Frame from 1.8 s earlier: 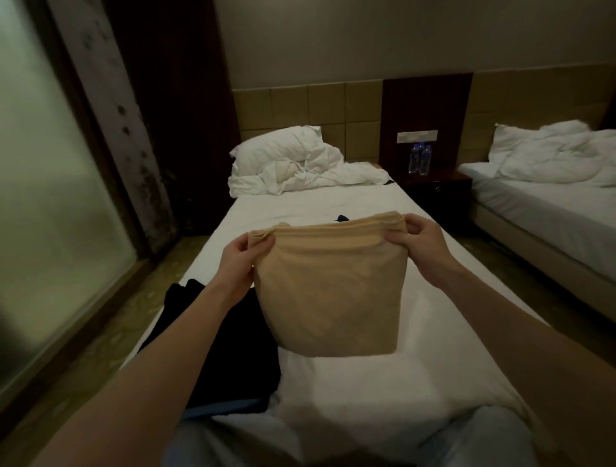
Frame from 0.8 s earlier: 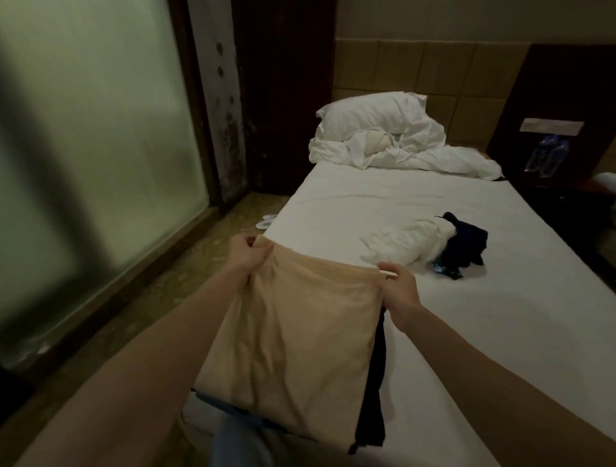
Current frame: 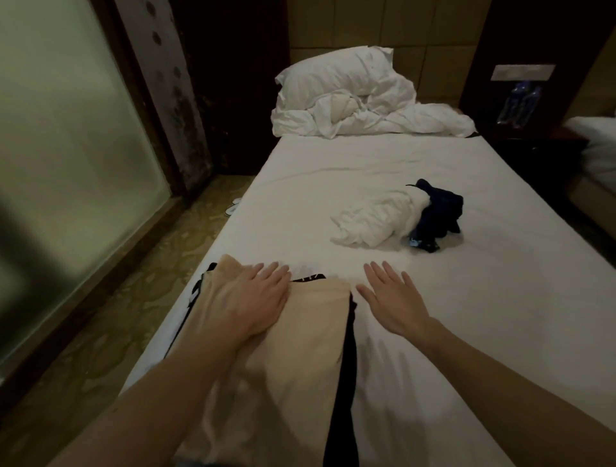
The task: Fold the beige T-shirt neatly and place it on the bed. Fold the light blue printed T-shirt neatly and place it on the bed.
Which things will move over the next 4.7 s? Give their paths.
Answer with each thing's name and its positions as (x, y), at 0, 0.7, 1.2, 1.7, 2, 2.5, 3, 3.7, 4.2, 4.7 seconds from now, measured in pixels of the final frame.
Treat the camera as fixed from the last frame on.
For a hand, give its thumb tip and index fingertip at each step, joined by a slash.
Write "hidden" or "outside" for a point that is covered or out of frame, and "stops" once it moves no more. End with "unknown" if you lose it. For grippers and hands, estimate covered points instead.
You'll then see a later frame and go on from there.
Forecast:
beige T-shirt: (279, 371) (225, 320) stops
light blue printed T-shirt: (422, 244) (422, 244) (427, 230) (475, 267) (466, 347) (428, 356) (415, 327) (448, 354) (449, 389) (455, 398)
left hand: (287, 291)/(285, 278) (382, 253)/(383, 234) (419, 254)/(421, 222) (440, 269)/(454, 267) (479, 301)/(509, 310) (425, 375)/(409, 378) (420, 285)/(411, 273) (428, 335)/(423, 325) (380, 351)/(362, 339) (472, 331)/(474, 300)
right hand: (361, 283)/(368, 262) (421, 252)/(422, 238) (431, 234)/(434, 240) (490, 286)/(491, 285) (463, 341)/(463, 306) (457, 349)/(464, 328) (430, 293)/(446, 272) (532, 358)/(542, 358) (608, 402)/(596, 394) (535, 339)/(557, 378)

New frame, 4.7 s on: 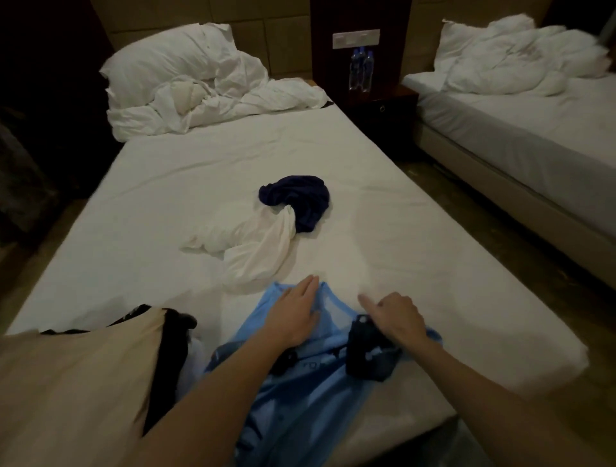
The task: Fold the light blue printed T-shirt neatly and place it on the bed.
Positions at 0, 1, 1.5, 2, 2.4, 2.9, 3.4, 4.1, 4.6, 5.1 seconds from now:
light blue printed T-shirt: (308, 380) (272, 389) (226, 447) outside (275, 301) (304, 298) (303, 306) (303, 312) (314, 301) (308, 318)
left hand: (317, 306)/(316, 275) (174, 272)/(134, 287) outside unknown
right hand: (365, 295)/(384, 326) (351, 213)/(371, 220) outside unknown

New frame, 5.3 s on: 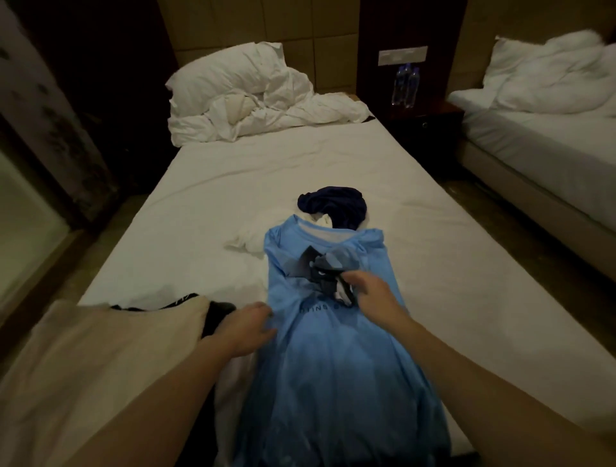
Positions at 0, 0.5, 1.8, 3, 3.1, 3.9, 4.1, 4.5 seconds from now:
light blue printed T-shirt: (337, 342) (346, 354) (343, 351) (336, 314) (336, 311) (338, 301) (337, 306) (335, 286)
left hand: (277, 328)/(270, 313) outside/(272, 450) outside (280, 352)/(289, 346) (273, 339)/(281, 322) (278, 235)/(271, 236) (283, 242)/(266, 242) (263, 228)/(265, 227)
right hand: (362, 294)/(343, 277) (407, 439)/(433, 444) outside (402, 349)/(407, 378) (405, 325)/(396, 337) (369, 224)/(370, 235) (361, 238)/(375, 238) (376, 217)/(371, 209)

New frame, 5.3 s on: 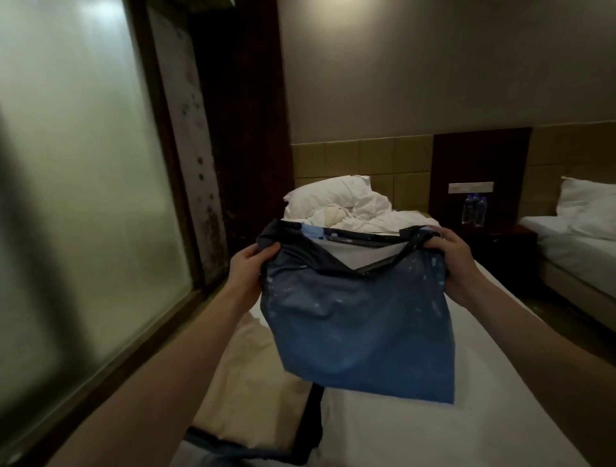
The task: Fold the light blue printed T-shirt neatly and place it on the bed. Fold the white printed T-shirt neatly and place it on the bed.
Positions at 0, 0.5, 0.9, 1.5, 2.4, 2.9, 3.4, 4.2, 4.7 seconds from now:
light blue printed T-shirt: (358, 313) (237, 352) (244, 345) (263, 341) (284, 335) stops
white printed T-shirt: (344, 306) (344, 306) (344, 306) (344, 306) (366, 325) (366, 325) (376, 323) (387, 338) (377, 371)
left hand: (281, 248)/(282, 246) (198, 273)/(196, 278) (218, 300)/(211, 300) (280, 338)/(284, 328) (367, 335)/(370, 319) (363, 313)/(366, 318) (368, 257)/(356, 272) (336, 211)/(326, 231) (334, 269)/(324, 247)
right hand: (418, 241)/(418, 230) (324, 293)/(316, 282) (325, 313)/(322, 304) (299, 337)/(299, 326) (405, 330)/(396, 308) (395, 307)/(395, 317) (406, 290)/(413, 295) (423, 253)/(434, 257) (399, 271)/(401, 277)

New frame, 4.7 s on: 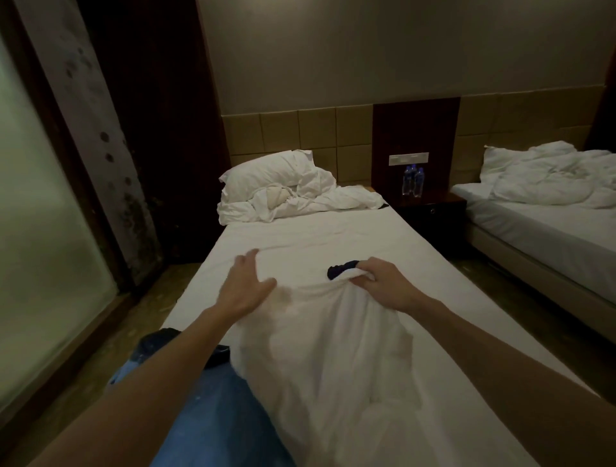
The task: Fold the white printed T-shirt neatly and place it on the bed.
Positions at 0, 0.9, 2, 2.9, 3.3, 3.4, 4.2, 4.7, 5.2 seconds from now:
white printed T-shirt: (332, 371) (309, 366) (306, 330) (320, 338) (333, 335) (341, 336) (430, 333) (490, 331) (392, 292)
left hand: (273, 281)/(259, 251) (265, 298)/(261, 276) (262, 245)/(267, 236) (276, 279)/(258, 263) (265, 258)/(269, 259) (254, 258)/(259, 262) (252, 136)/(272, 148) (275, 88)/(289, 106) (295, 199)/(296, 216)
right hand: (350, 276)/(352, 282) (336, 326)/(326, 317) (340, 287)/(317, 304) (373, 257)/(370, 258) (406, 233)/(406, 246) (414, 225)/(412, 231) (552, 119)/(541, 116) outside/(595, 72) (435, 176)/(435, 174)

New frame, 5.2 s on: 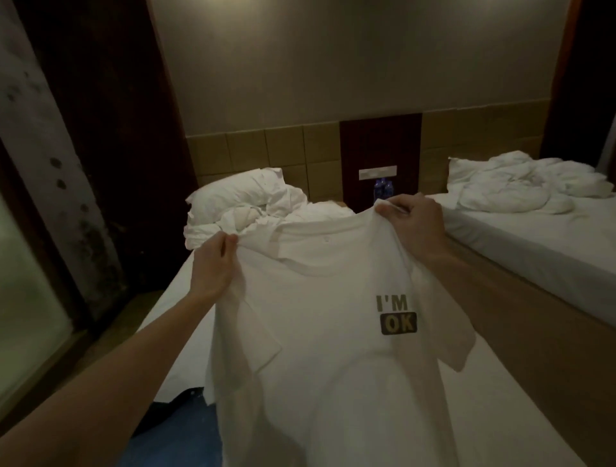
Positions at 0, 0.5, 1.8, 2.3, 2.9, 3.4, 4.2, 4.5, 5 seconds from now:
white printed T-shirt: (332, 342) (328, 374) (339, 402) (316, 393) (333, 421) outside outside outside (324, 444)
left hand: (230, 233)/(232, 253) (263, 309)/(264, 320) (268, 371)/(261, 376) (264, 313)/(265, 321) (289, 388)/(284, 384) outside outside outside outside
right hand: (377, 203)/(379, 201) (340, 293)/(343, 296) (379, 331)/(386, 330) (336, 356)/(320, 337) (387, 420)/(390, 402) outside outside outside outside

